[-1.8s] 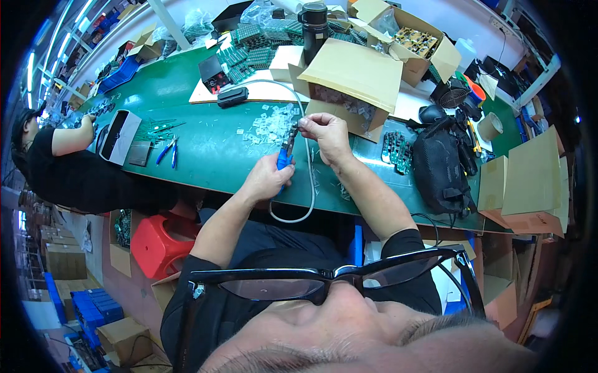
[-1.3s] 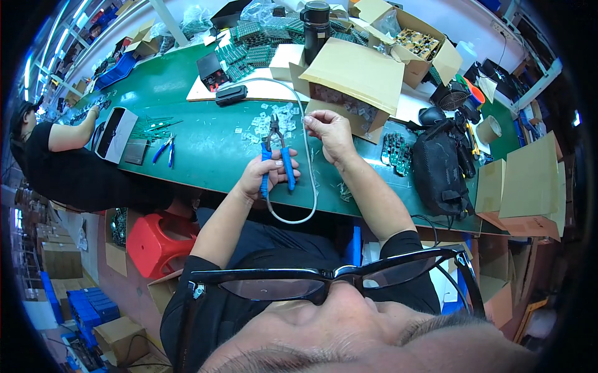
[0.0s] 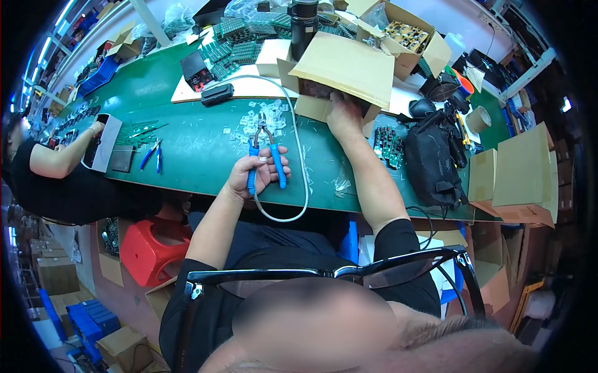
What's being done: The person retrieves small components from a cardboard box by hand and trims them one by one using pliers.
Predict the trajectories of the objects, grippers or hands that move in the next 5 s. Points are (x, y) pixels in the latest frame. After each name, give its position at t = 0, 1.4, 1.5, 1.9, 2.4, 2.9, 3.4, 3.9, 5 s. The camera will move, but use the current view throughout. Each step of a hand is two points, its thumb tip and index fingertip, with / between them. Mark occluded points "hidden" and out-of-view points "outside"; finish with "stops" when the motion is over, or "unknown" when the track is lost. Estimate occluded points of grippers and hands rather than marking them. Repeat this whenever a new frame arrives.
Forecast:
blue-handled cutting pliers: (264, 145) (280, 151) (280, 150) (279, 151) (277, 151) (274, 148) (261, 149) (263, 145) (262, 144)
left hand: (262, 159)/(284, 150) (286, 174)/(290, 161) (286, 174)/(290, 161) (286, 177)/(289, 164) (284, 172)/(284, 167) (281, 167)/(285, 159) (266, 159)/(283, 150) (262, 158)/(283, 147) (261, 157)/(280, 147)
right hand: (336, 109)/(332, 96) (296, 118)/(295, 113) (296, 118)/(295, 113) (295, 121)/(295, 118) (293, 124)/(293, 120) (296, 120)/(295, 116) (293, 126)/(292, 121) (335, 113)/(333, 105) (304, 112)/(302, 107)

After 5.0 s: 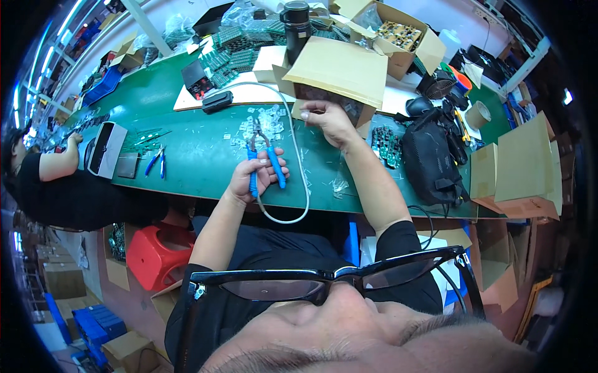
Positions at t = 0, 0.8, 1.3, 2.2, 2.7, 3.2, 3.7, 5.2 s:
blue-handled cutting pliers: (261, 147) (278, 151) (276, 153) (278, 155) (256, 147) (265, 146) (264, 147) (277, 152)
small clear plastic component: (304, 114) (288, 123) (288, 125) (290, 128) (295, 127) hidden hidden hidden
left hand: (260, 160)/(279, 150) (285, 174)/(288, 162) (283, 171)/(282, 167) (284, 173)/(282, 170) (255, 158)/(277, 147) (263, 163)/(284, 153) (262, 163)/(283, 153) (283, 175)/(282, 164)
right hand: (301, 115)/(299, 110) (292, 122)/(290, 117) (292, 124)/(291, 120) (294, 125)/(293, 122) (295, 126)/(293, 122) (322, 112)/(319, 99) (329, 111)/(326, 101) (291, 122)/(289, 120)

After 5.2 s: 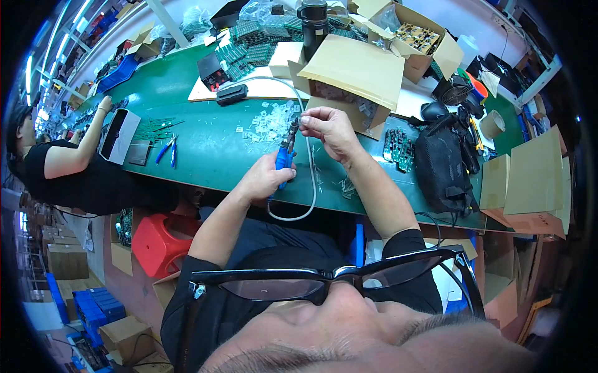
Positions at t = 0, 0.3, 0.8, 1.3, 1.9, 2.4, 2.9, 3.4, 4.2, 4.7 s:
blue-handled cutting pliers: (288, 148) (286, 150) (270, 143) (274, 140) (273, 142) (271, 142) (280, 147) (289, 152) stops
small clear plastic component: hidden hidden hidden hidden hidden hidden (312, 110) (305, 117) (302, 120) (299, 123)
left hand: (293, 172)/(293, 160) (292, 169)/(291, 164) (272, 157)/(291, 147) (271, 157)/(294, 147) (270, 156)/(292, 148) (269, 155)/(291, 146) (283, 166)/(295, 157) (293, 174)/(300, 160) (294, 173)/(300, 161) (292, 168)/(291, 165)
right hand: (304, 119)/(302, 117) (302, 120)/(301, 118) (304, 121)/(303, 117) (329, 112)/(324, 99) (343, 108)/(341, 99) (340, 101)/(341, 98) (315, 108)/(310, 106) (310, 111)/(307, 110) (305, 117)/(305, 117) (303, 121)/(303, 119)

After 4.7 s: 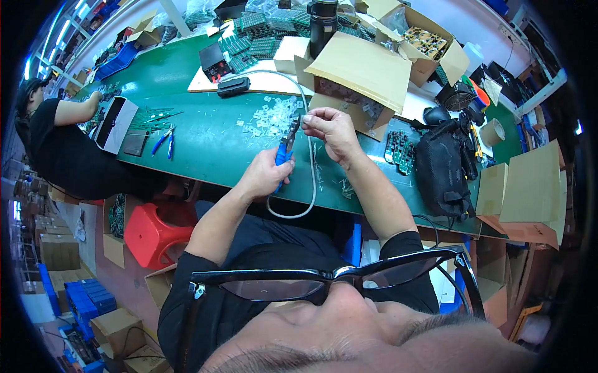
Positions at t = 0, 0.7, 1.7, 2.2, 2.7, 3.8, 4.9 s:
blue-handled cutting pliers: (287, 147) (272, 139) (276, 140) (291, 145) (289, 146) (291, 145) (283, 141)
left hand: (293, 165)/(292, 162) (270, 150)/(293, 141) (276, 155)/(296, 147) (294, 170)/(301, 157) (293, 170)/(300, 156) (295, 169)/(302, 155) (289, 157)/(300, 151)
right hand: (306, 117)/(306, 116) (311, 117)/(311, 112) (343, 111)/(341, 99) (313, 119)/(316, 91) (313, 116)/(309, 109) (307, 116)/(305, 113) (310, 119)/(309, 116)

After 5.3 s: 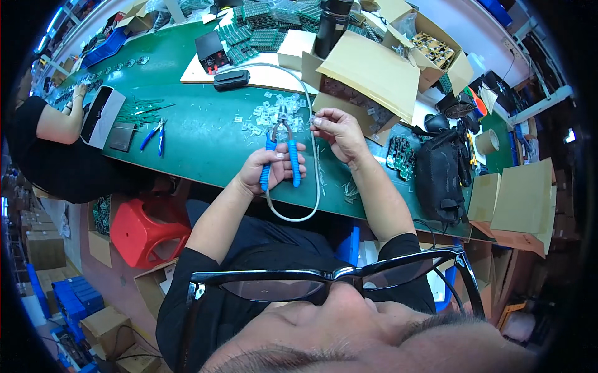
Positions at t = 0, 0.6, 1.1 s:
right hand: (317, 120)/(316, 115) (313, 122)/(307, 103) (353, 109)/(347, 98)

